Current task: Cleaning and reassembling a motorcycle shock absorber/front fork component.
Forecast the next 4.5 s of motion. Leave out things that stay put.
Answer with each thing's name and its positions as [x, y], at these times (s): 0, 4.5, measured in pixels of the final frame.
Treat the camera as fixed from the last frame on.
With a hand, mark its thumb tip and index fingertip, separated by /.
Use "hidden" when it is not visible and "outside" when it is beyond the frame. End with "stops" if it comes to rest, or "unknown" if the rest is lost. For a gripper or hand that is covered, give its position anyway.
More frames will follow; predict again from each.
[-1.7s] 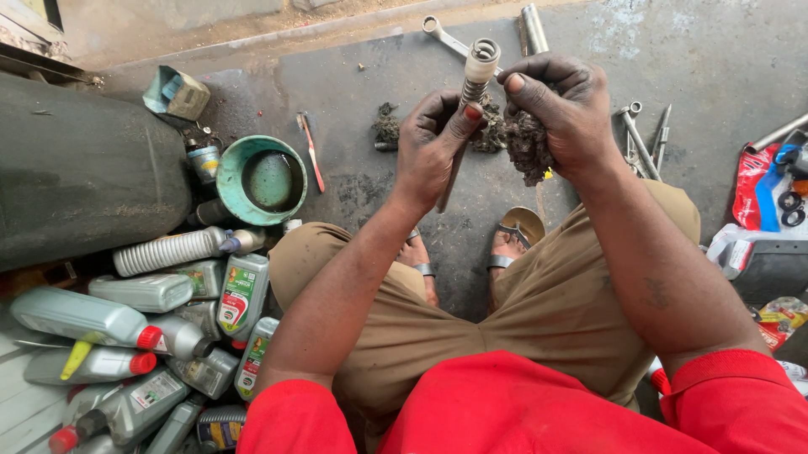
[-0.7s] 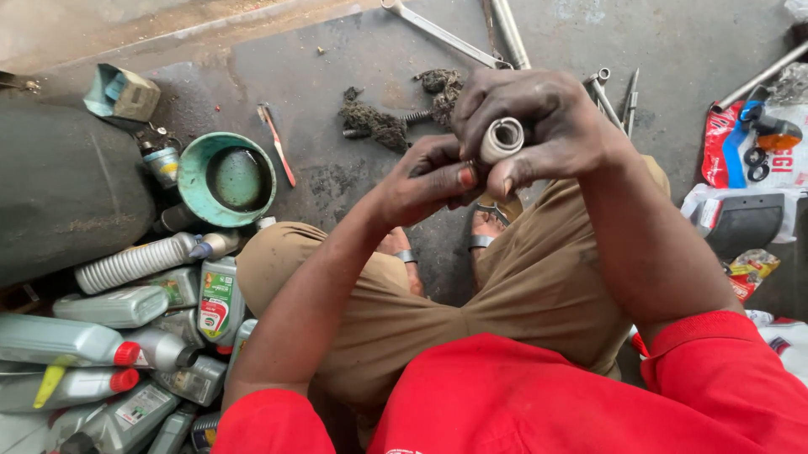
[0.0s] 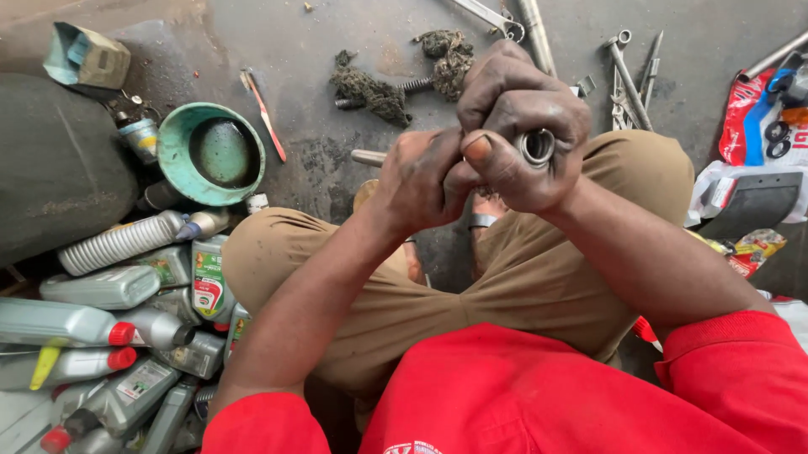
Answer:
long fork coil spring with white collar: [486, 154] [366, 137]
greasy brown cleaning rag: [490, 193] [360, 113]
left hand: [483, 164]/[471, 150] [377, 137]/[372, 128]
right hand: [463, 151]/[483, 157] [637, 105]/[640, 109]

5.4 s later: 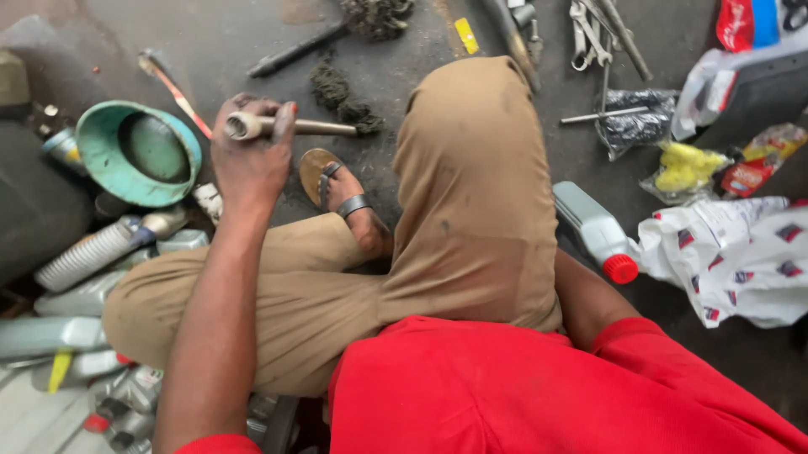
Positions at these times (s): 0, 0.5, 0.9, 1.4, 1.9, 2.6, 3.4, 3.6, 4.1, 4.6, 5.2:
long fork coil spring with white collar: [280, 126] [224, 107] [248, 89] [278, 64] [257, 78] [292, 94] [290, 98] [287, 100] [295, 102] [301, 111] [294, 116]
pliers with pink handles: hidden hidden hidden [678, 260] [278, 146] [271, 101] [287, 100] [268, 116] [301, 101] [288, 115] [286, 113]
left hand: [291, 111]/[276, 111] [247, 91]/[228, 96] [269, 86]/[254, 84] [309, 76]/[284, 59] [275, 82]/[262, 72] [293, 83]/[279, 70] [284, 84]/[277, 90] [288, 91]/[276, 90] [296, 93]/[275, 87] [296, 97]/[289, 99] [311, 109]/[285, 93]
right hand: [493, 184]/[528, 168] [522, 172]/[531, 157] [568, 169]/[553, 161] [704, 281]/[682, 229] [314, 224]/[310, 149] [327, 158]/[290, 112] [336, 172]/[301, 116] [311, 172]/[283, 132] [347, 168]/[318, 128] [346, 176]/[311, 129] [339, 166]/[321, 105]

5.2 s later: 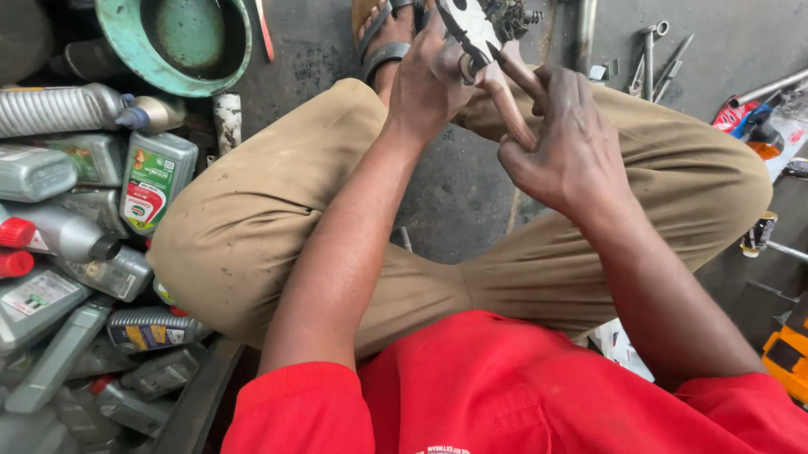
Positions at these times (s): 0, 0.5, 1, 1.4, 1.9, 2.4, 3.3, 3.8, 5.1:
long fork coil spring with white collar: [467, 68] [478, 52] [513, 21] [510, 52] [501, 55] [511, 63] [532, 56] [507, 80] outside
pliers with pink handles: [492, 63] [572, 55] [661, 39] [612, 20] outside [606, 49] [642, 37] [626, 73] [551, 56]
left hand: [488, 71]/[480, 41] [482, 50]/[465, 44] [492, 10]/[484, 16] [503, 55]/[506, 43] [496, 54]/[500, 44] [508, 65]/[507, 49] [519, 33]/[512, 62] [518, 81]/[507, 61] outside
right hand: [515, 141]/[548, 76] [547, 135]/[595, 58] [595, 116]/[653, 47] [588, 79]/[595, 17] [651, 78]/[666, 13] [605, 88]/[626, 32] [598, 103]/[622, 58] [586, 115]/[603, 85] [491, 103]/[500, 24]

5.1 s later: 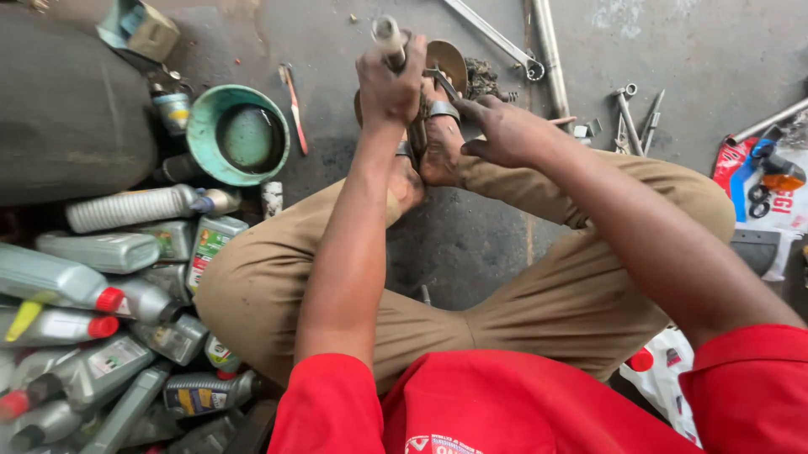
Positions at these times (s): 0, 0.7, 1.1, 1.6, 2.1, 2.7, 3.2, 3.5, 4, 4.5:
long fork coil spring with white collar: [401, 76] [370, 117] [464, 226] [402, 203] [422, 238] [423, 150] [408, 194] [418, 195] [477, 148] [418, 100]
greasy brown cleaning rag: hidden [284, 163] outside [387, 235] [393, 296] [417, 192] [425, 242] [404, 247] [326, 168] [420, 115]
left hand: [420, 37]/[419, 59] outside outside/[407, 381] [310, 96]/[337, 135] [423, 218]/[411, 235] [411, 117]/[418, 109] [464, 189]/[446, 196] [457, 185]/[434, 198] [272, 68]/[268, 48] [449, 144]/[394, 59]
right hand: [460, 148]/[457, 94] [457, 227]/[455, 202] [493, 230]/[465, 221] [432, 238]/[426, 188] [460, 240]/[430, 246] [439, 180]/[428, 147] [408, 235]/[407, 186] [417, 280]/[401, 258] [462, 181]/[451, 158] [423, 184]/[414, 153]

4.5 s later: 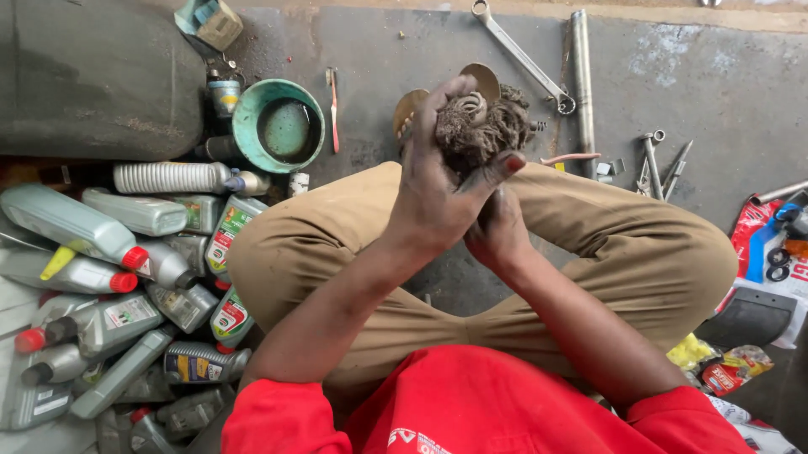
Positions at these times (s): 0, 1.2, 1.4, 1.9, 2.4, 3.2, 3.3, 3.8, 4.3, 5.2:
long fork coil spring with white collar: [475, 120] [472, 149] [473, 152] [465, 166] [448, 178] [490, 171] [503, 157] [454, 176] [357, 125] [384, 107]
greasy brown cleaning rag: [477, 130] [440, 128] [433, 127] [440, 147] [433, 138] [421, 121] [427, 109] [478, 144] [407, 148] [536, 155]
left hand: [497, 157]/[464, 82] [444, 119]/[449, 55] [423, 94]/[427, 66] [482, 146]/[479, 137] [491, 179]/[467, 182] [426, 121]/[444, 83] [410, 132]/[417, 46] [461, 133]/[485, 102] [303, 79]/[337, 92] [201, 45]/[246, 62]
right hand: [464, 195]/[461, 166] [456, 178]/[463, 174] [460, 178]/[469, 173] [455, 201]/[473, 191] [473, 218]/[460, 215] [512, 170]/[477, 180] [525, 159]/[488, 159] [477, 151]/[464, 133] [413, 168]/[394, 149] [520, 137]/[522, 129]

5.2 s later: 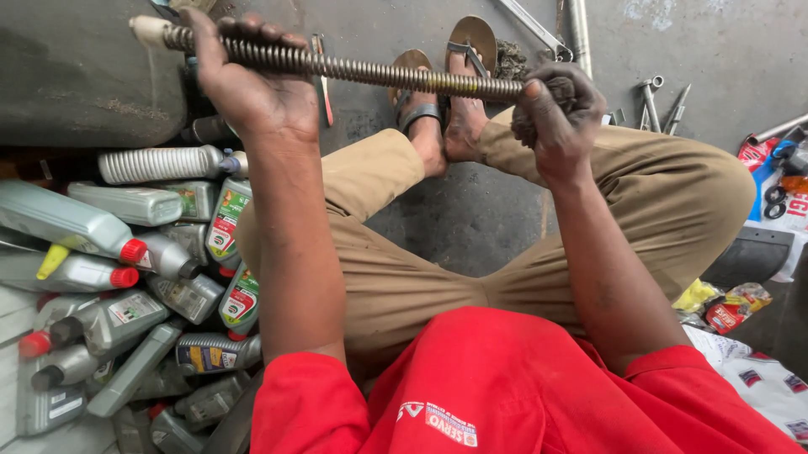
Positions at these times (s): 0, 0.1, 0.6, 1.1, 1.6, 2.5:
long fork coil spring with white collar: [379, 73] [398, 69] [512, 128] [539, 167] [602, 244] [526, 220]
greasy brown cleaning rag: [543, 107] [562, 105] [544, 121] [661, 162] [762, 255] hidden
left hand: [179, 25]/[228, 40] [212, 6]/[252, 19] [509, 142]/[518, 113] [546, 163]/[571, 147] [650, 262]/[605, 241] [548, 220]/[541, 209]
right hand: [525, 89]/[525, 81] [555, 86]/[548, 84] [521, 127]/[532, 111] [633, 170]/[659, 129] [690, 276]/[703, 267] [583, 357]/[581, 345]

